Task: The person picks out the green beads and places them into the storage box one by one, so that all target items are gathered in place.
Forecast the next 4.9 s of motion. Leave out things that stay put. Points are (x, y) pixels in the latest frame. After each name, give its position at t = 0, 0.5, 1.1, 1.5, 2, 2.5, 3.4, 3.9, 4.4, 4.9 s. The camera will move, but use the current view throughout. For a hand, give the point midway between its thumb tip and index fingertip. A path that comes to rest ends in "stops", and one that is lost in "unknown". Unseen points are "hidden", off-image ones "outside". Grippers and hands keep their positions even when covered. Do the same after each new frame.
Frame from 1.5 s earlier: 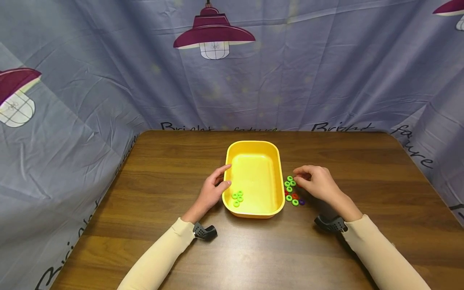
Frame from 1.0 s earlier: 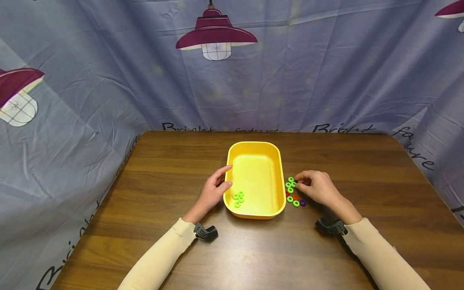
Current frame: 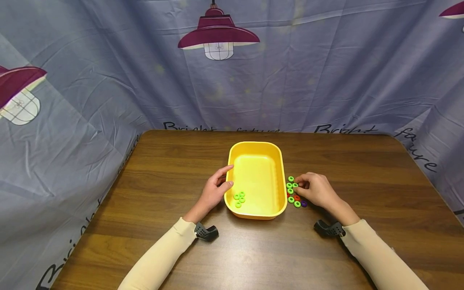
green ring bead: (295, 185) (296, 180) (291, 172) (268, 170) (250, 178) (245, 185) (247, 191) stops
right hand: (300, 187) (301, 183) (294, 174) (272, 173) (253, 181) (250, 188) (253, 192) (253, 192) (252, 186) (262, 171)

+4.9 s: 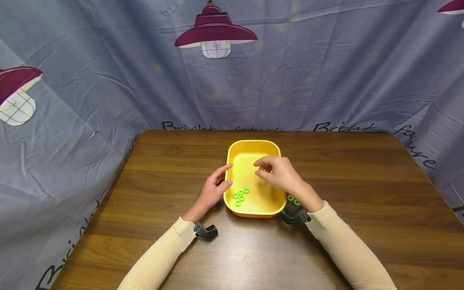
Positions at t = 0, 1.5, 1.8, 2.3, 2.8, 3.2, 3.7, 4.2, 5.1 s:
green ring bead: hidden (290, 177) (290, 176) (289, 175) (289, 172) (290, 169) (290, 161) (270, 162) (251, 177)
right hand: (261, 170) (294, 176) (294, 177) (294, 176) (294, 174) (295, 171) (293, 163) (274, 164) (255, 179)

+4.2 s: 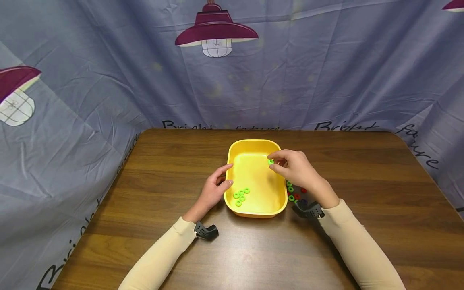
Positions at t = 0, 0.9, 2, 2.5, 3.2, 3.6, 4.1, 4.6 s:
green ring bead: (271, 162) (252, 177) (252, 187) stops
right hand: (275, 164) (256, 179) (257, 188) (257, 189) (257, 190) (257, 189) (256, 189) (254, 181)

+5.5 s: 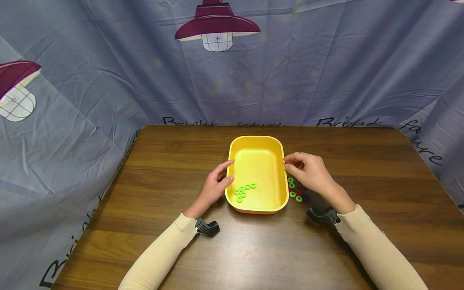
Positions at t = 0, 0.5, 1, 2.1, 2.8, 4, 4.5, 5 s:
green ring bead: (291, 180) (291, 180) (291, 181) (295, 181) (295, 179) (283, 161) (264, 164) (256, 174)
right hand: (290, 164) (294, 173) (295, 179) (299, 183) (299, 182) (286, 163) (267, 166) (259, 176)

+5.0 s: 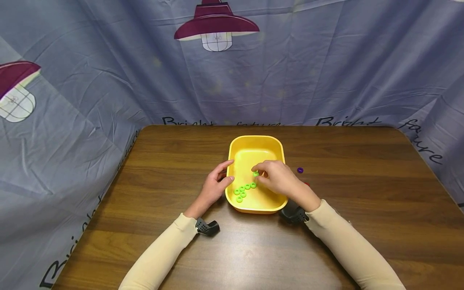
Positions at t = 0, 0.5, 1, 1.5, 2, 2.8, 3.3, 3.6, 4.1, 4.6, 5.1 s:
green ring bead: (256, 173) (257, 177) (259, 180) (259, 182) stops
right hand: (259, 175) (260, 178) (263, 181) (266, 184) (268, 185) (267, 183) (262, 171) (278, 158) (298, 173) (295, 182) (295, 181)

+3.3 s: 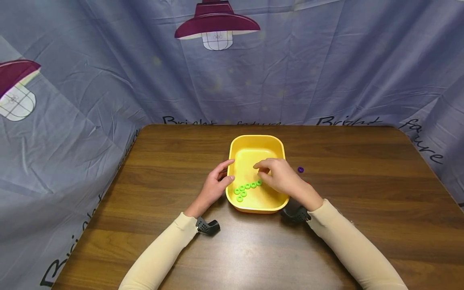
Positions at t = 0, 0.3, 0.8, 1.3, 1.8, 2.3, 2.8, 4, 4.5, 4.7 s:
green ring bead: (292, 187) (292, 187) (292, 187) (291, 186) (291, 183) (291, 181) (292, 181) (294, 169) (280, 157) (274, 157)
right hand: (262, 171) (279, 157) (298, 173) (295, 182) (296, 180) (295, 183) (296, 183) (298, 170) (284, 158) (277, 157)

